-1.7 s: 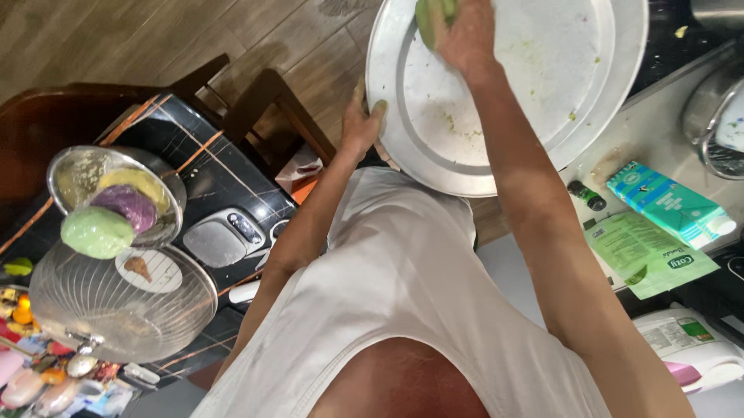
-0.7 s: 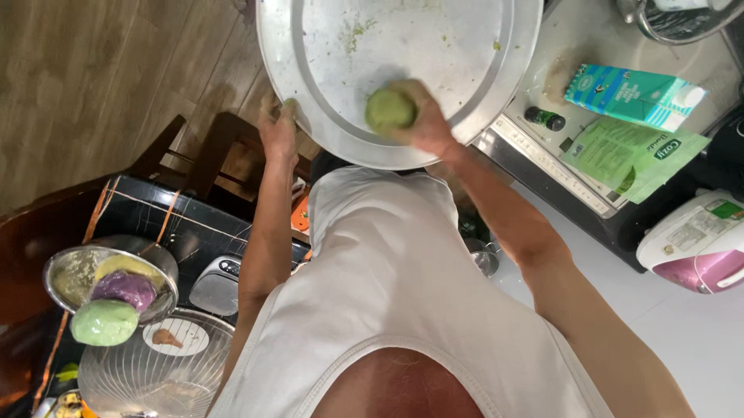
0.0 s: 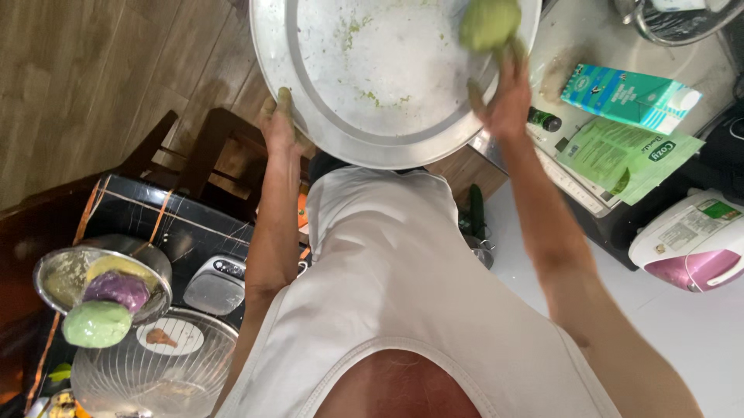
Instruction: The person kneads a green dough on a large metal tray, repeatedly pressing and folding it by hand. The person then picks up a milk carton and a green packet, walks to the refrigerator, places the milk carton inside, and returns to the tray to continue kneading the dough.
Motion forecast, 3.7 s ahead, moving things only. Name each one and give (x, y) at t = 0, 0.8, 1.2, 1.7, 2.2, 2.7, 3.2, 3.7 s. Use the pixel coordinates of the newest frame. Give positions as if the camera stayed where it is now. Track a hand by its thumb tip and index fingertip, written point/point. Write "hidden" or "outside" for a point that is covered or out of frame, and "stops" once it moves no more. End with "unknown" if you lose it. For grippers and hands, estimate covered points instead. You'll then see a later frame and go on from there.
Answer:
olive green dough ball: (489, 23) (461, 91) (467, 80) (396, 106) (375, 88) (353, 70) (379, 99) (539, 41)
right hand: (474, 84)/(498, 47) (440, 109)/(471, 70) (434, 112)/(471, 86) (371, 133)/(380, 88) unknown

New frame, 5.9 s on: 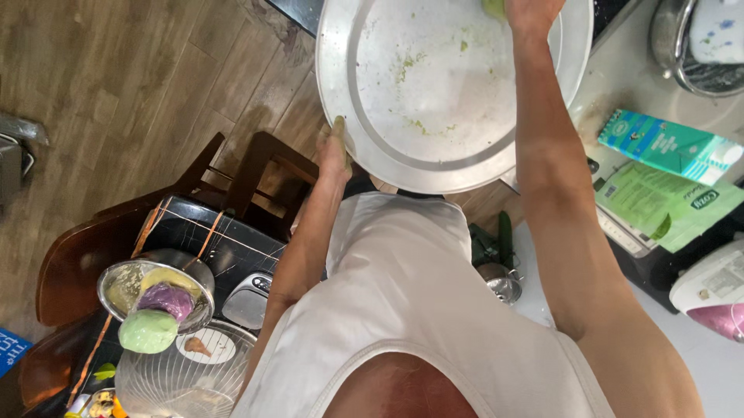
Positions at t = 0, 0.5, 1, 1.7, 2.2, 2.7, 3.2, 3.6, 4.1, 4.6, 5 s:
olive green dough ball: hidden (476, 42) (465, 57) (448, 80) (451, 112) (459, 109) (454, 109) (456, 116) (456, 125) (458, 105) (457, 94)
left hand: (339, 115)/(344, 112) (338, 119)/(342, 116) (335, 118)/(326, 117) (421, 63)/(427, 32) (432, 71)/(450, 78) (433, 85)/(424, 45) (415, 76)/(449, 62) (429, 80)/(455, 82) (432, 86)/(458, 87) (434, 74)/(459, 74) (442, 70)/(442, 52)

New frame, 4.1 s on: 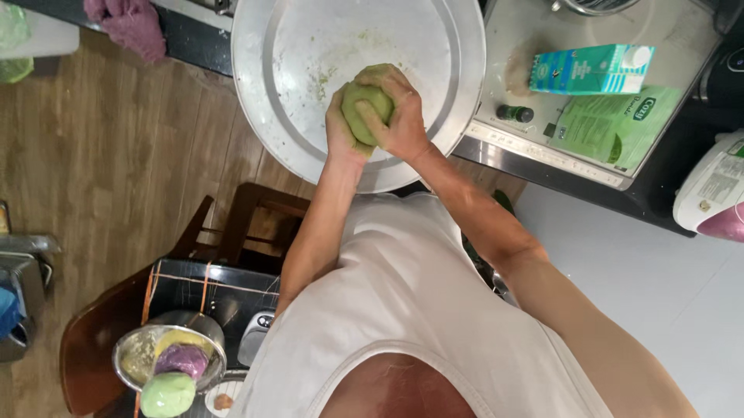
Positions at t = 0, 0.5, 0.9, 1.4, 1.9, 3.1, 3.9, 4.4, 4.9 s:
olive green dough ball: (367, 110) (378, 95) (374, 86) stops
teal milk carton: (591, 70) (591, 70) (591, 70) (591, 70) (591, 70) (585, 92) (474, 82) (439, 101) (298, 126)
green Cozy packet: (614, 125) (614, 125) (614, 125) (614, 125) (614, 125) hidden (596, 123) (640, 102) (464, 59)
left hand: (342, 86)/(366, 79) (346, 75)/(369, 68) (350, 70)/(350, 55) (365, 74)/(351, 53) (336, 101)/(320, 82) (585, 121)/(594, 47) (518, 116)/(497, 84) (465, 135)/(432, 106) (279, 190)/(222, 168)
right hand: (359, 104)/(362, 76) (417, 64)/(398, 42) (409, 61)/(386, 60) (429, 68)/(426, 57) (535, 89)/(547, 72) (623, 108)/(688, 72) (545, 154)/(571, 150) (635, 112)/(635, 113) (464, 86)/(471, 67)

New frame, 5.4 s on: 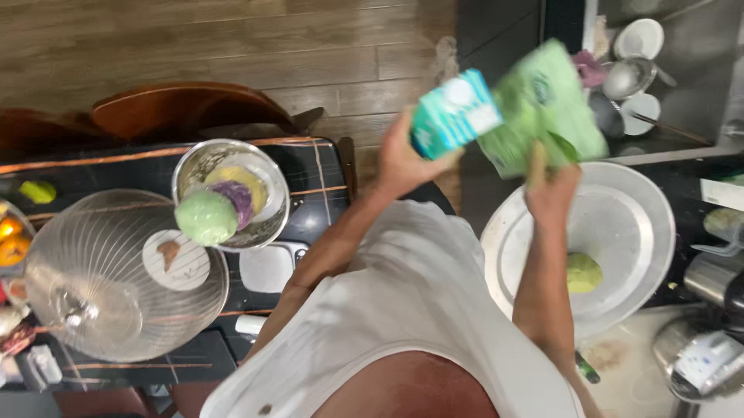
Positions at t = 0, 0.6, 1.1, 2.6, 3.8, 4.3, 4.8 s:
teal milk carton: (453, 115) outside outside outside outside outside outside
green Cozy packet: (541, 110) outside outside hidden hidden hidden hidden
left hand: (460, 151)/(434, 119) outside outside outside outside outside outside
right hand: (539, 148)/(538, 143) outside outside outside unknown

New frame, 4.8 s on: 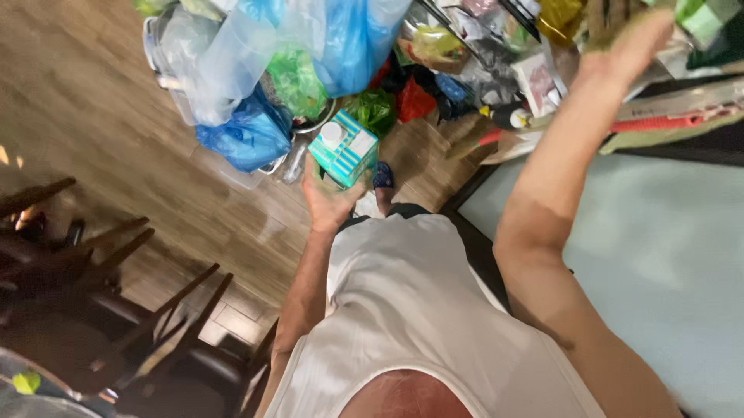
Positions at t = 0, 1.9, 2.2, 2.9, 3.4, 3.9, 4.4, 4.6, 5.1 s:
teal milk carton: (343, 150) (323, 159) (318, 158) (242, 218) (79, 292) outside outside outside outside
left hand: (369, 169)/(337, 143) (352, 179)/(314, 155) (349, 177)/(311, 150) (266, 239)/(224, 218) (103, 319)/(65, 318) outside outside outside outside

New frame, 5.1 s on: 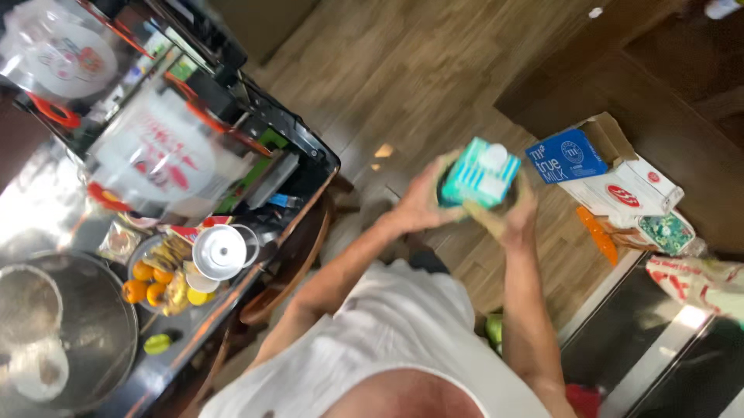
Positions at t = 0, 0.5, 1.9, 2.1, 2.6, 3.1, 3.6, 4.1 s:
teal milk carton: (480, 174) outside outside outside outside outside outside outside
left hand: (471, 212)/(461, 150) (488, 1)/outside outside outside outside outside outside outside
right hand: (468, 209)/(493, 166) outside outside outside outside outside outside outside

